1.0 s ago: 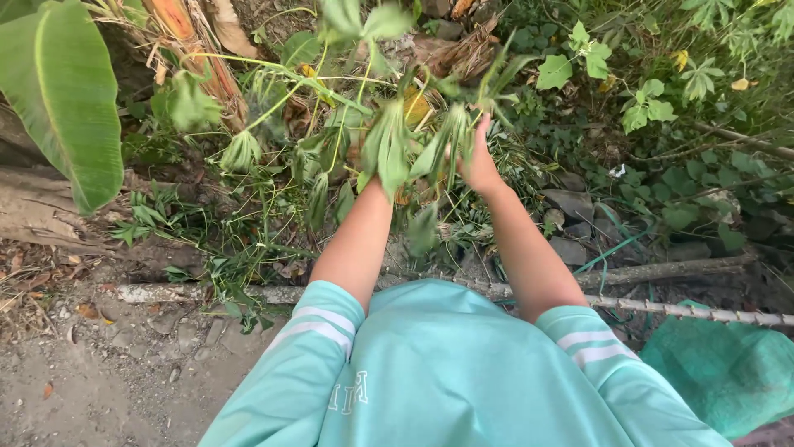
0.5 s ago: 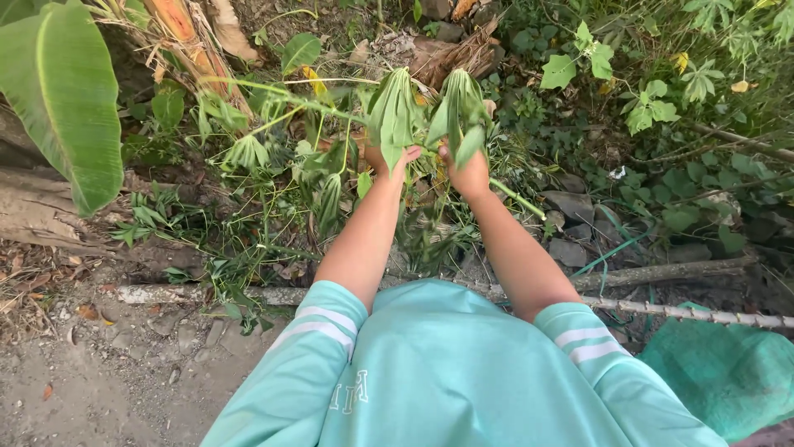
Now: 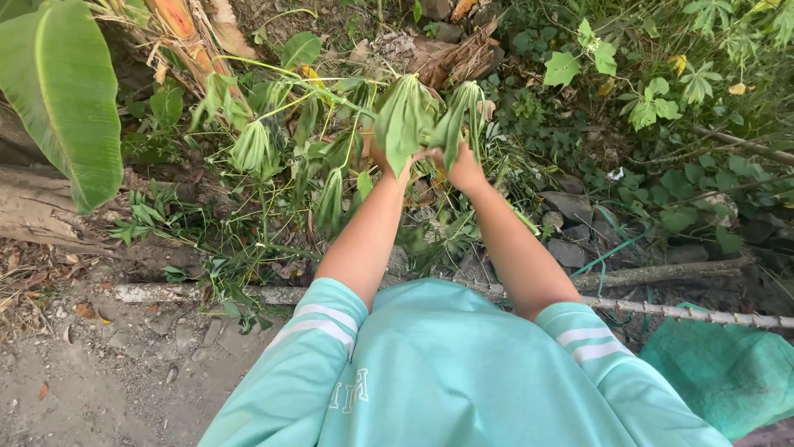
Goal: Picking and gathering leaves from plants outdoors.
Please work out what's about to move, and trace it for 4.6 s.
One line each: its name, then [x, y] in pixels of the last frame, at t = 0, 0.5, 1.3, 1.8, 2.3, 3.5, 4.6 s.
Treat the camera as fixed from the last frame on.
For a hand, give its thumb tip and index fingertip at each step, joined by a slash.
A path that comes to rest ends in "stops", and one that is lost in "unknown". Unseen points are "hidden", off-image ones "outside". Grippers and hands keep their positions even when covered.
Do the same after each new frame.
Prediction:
leafy green cassava branch: [395, 127] [398, 125] [403, 100] [411, 115] [394, 116] [422, 116] [423, 114]
left hand: [410, 121]/[410, 121] [417, 132]/[421, 130] [428, 115]/[425, 120] [435, 130]/[437, 135] [410, 113]/[414, 119] [432, 108]/[424, 113] [435, 118]/[446, 114]
right hand: [439, 149]/[438, 154] [440, 145]/[440, 155] [434, 128]/[431, 139] [440, 131]/[434, 141] [462, 132]/[458, 134] [489, 166]/[505, 133] [486, 144]/[490, 155]

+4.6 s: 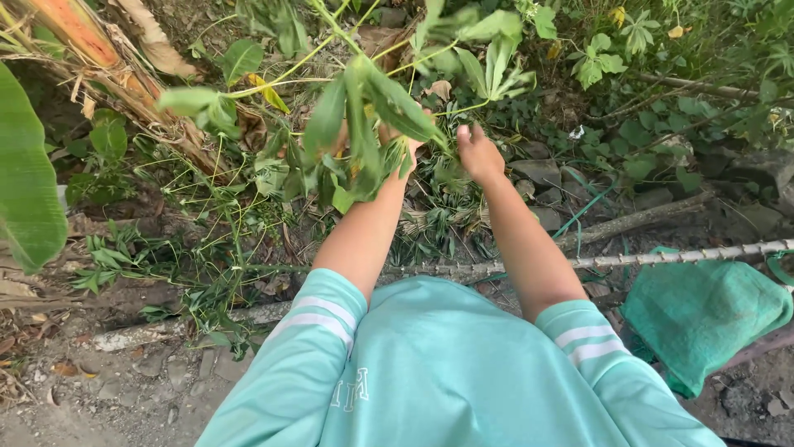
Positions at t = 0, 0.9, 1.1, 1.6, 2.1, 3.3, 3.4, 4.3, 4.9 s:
leafy green cassava branch: [391, 106] [413, 94] [416, 98] [400, 102] [401, 113] [384, 123] [385, 126] [386, 115] [392, 113]
left hand: [404, 108]/[414, 103] [439, 126]/[444, 126] [435, 122]/[444, 112] [405, 110]/[406, 114] [402, 105]/[401, 109] [388, 117]/[392, 118] [388, 121]/[392, 123] [405, 123]/[407, 122] [407, 123]/[411, 119]
right hand: [459, 127]/[465, 137] [443, 125]/[439, 139] [455, 106]/[435, 128] [430, 117]/[432, 132] [429, 118]/[437, 136] [421, 127]/[420, 126] [416, 130]/[421, 129] [418, 115]/[417, 132] [423, 117]/[416, 134]

